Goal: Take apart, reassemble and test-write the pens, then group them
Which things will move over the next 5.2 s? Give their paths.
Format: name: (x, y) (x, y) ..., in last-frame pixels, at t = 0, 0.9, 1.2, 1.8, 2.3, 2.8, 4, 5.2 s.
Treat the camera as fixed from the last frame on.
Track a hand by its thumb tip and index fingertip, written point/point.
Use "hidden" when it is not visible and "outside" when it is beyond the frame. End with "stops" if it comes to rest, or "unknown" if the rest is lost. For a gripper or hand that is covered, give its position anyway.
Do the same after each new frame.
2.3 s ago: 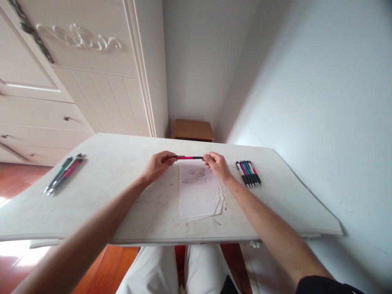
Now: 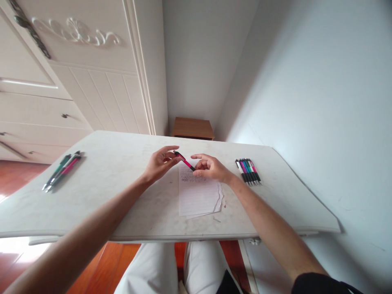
pink pen with black grip: (186, 162) (199, 157) (200, 154) (201, 153) (202, 153) (210, 152) (209, 158) (209, 157)
stack of scribbled lined paper: (199, 188) (199, 188) (199, 188) (199, 188) (199, 188) (199, 188) (191, 177) (191, 177)
left hand: (182, 158)/(179, 149) (188, 170)/(188, 167) (188, 170)/(188, 169) (188, 170)/(188, 169) (187, 170)/(188, 170) (184, 172)/(187, 169) (180, 167)/(177, 160) (179, 167)/(177, 160)
right hand: (192, 175)/(190, 157) (195, 171)/(203, 139) (195, 166)/(204, 138) (196, 165)/(204, 139) (197, 164)/(207, 138) (201, 160)/(201, 157) (203, 165)/(202, 167) (204, 164)/(204, 167)

